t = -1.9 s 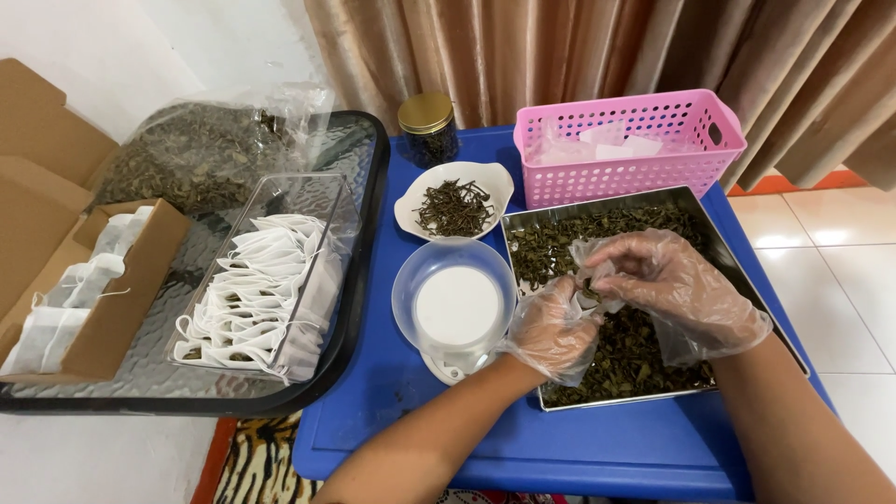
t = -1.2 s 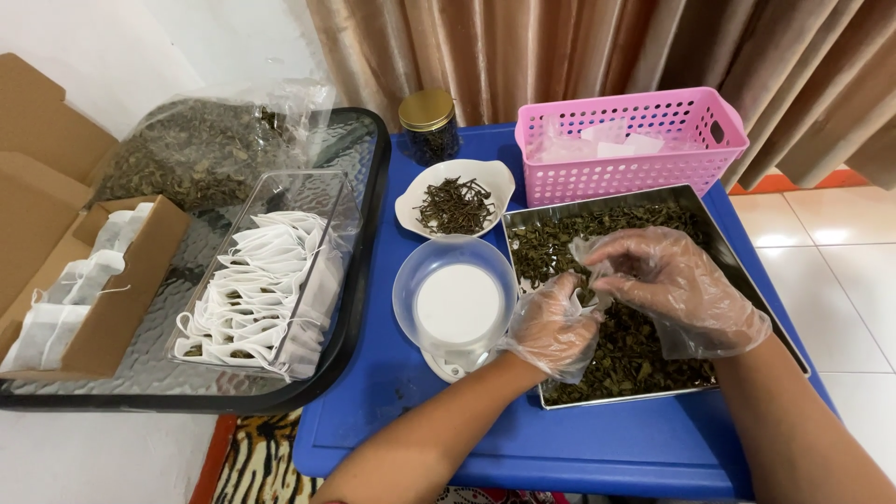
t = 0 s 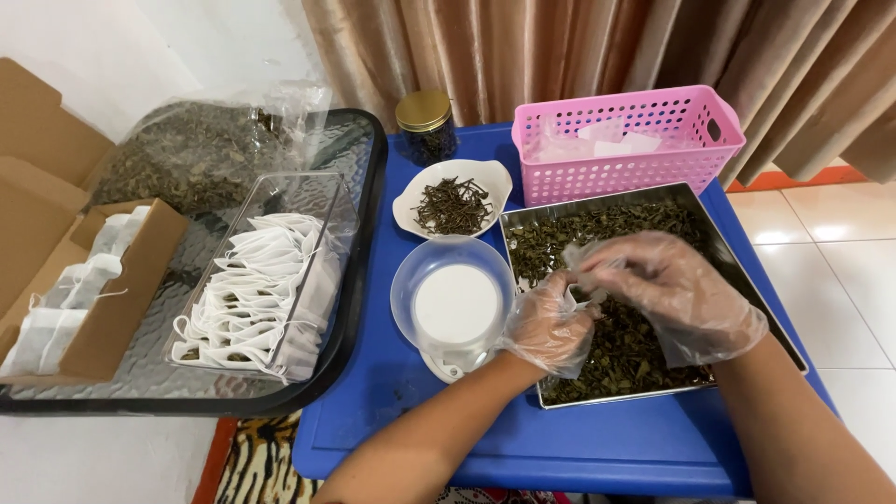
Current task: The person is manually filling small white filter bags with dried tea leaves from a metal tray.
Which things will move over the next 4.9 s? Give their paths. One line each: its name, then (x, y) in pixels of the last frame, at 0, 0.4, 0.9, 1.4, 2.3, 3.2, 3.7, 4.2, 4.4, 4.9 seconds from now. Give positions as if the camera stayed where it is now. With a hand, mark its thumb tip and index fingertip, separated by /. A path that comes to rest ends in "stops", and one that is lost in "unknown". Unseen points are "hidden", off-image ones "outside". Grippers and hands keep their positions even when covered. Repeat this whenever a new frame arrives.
small white filter bag: (580, 300) (573, 296) (574, 301) (584, 279) (586, 276) (591, 295) (594, 287) (591, 285) (588, 288) (583, 295)
left hand: (576, 277)/(569, 317) (568, 278)/(580, 294) (581, 305)/(570, 283) (583, 293)/(578, 273) (577, 284)/(580, 267) (572, 283)/(569, 282) stops
right hand: (601, 279)/(573, 271) (603, 279)/(575, 257) (577, 304)/(547, 282) (597, 267)/(589, 244) (610, 275)/(596, 260) (609, 272)/(593, 261) (613, 262)/(601, 261) (617, 251)/(602, 252) (617, 262)/(598, 250) (591, 299)/(579, 286)

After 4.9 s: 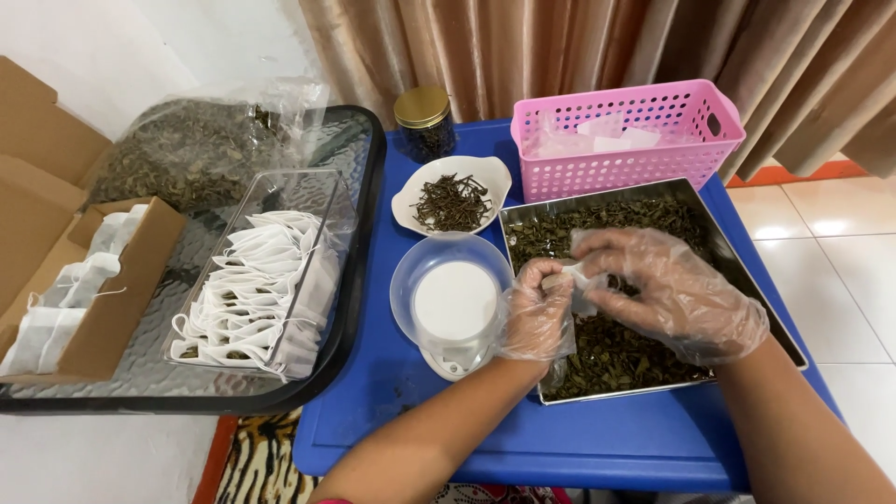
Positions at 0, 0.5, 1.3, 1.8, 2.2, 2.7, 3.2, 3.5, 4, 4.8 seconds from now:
pinch of dried tea leaves: hidden hidden hidden hidden hidden hidden (626, 249) (611, 266) (601, 275) hidden
right hand: (588, 293)/(577, 280) (589, 295)/(583, 284) (580, 308)/(584, 307) (605, 274)/(592, 276) (599, 269)/(581, 264) (589, 311)/(588, 303) (630, 252)/(619, 247) (620, 271)/(613, 270) (615, 275)/(603, 273) (611, 266)/(604, 267)

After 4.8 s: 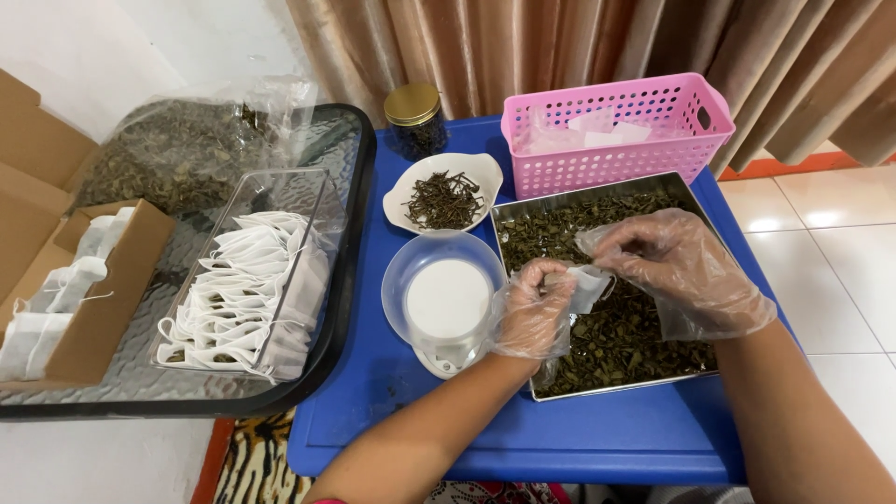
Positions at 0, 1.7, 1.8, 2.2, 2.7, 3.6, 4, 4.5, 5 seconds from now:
pinch of dried tea leaves: hidden hidden hidden hidden (600, 258) (588, 268) (584, 270) hidden hidden
right hand: (604, 260)/(597, 261) (610, 246)/(624, 236) (595, 285)/(596, 278) (607, 288)/(594, 286) (610, 257)/(596, 257) (601, 263)/(589, 262) (595, 276)/(582, 273) (583, 280)/(583, 282) (595, 273)/(592, 275)

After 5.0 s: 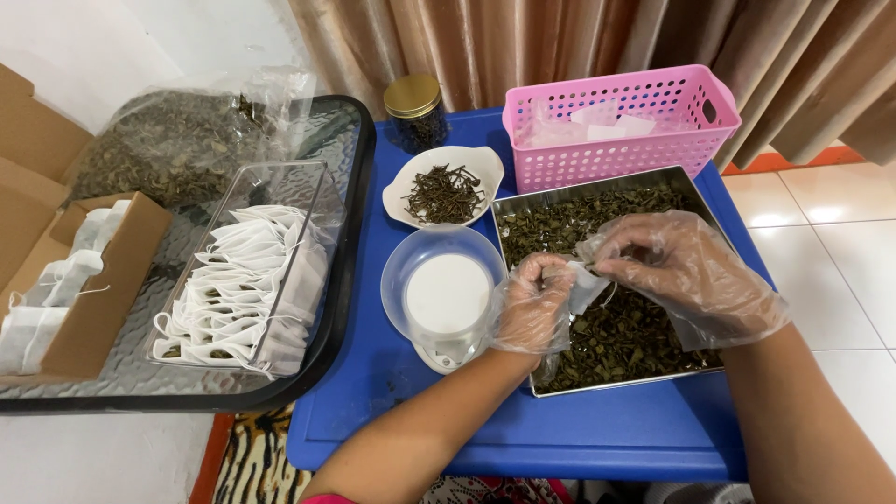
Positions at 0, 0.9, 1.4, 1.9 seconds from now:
right hand: (599, 268)/(595, 270) (599, 268)/(583, 269) (584, 297)/(564, 283) (591, 281)/(576, 277)

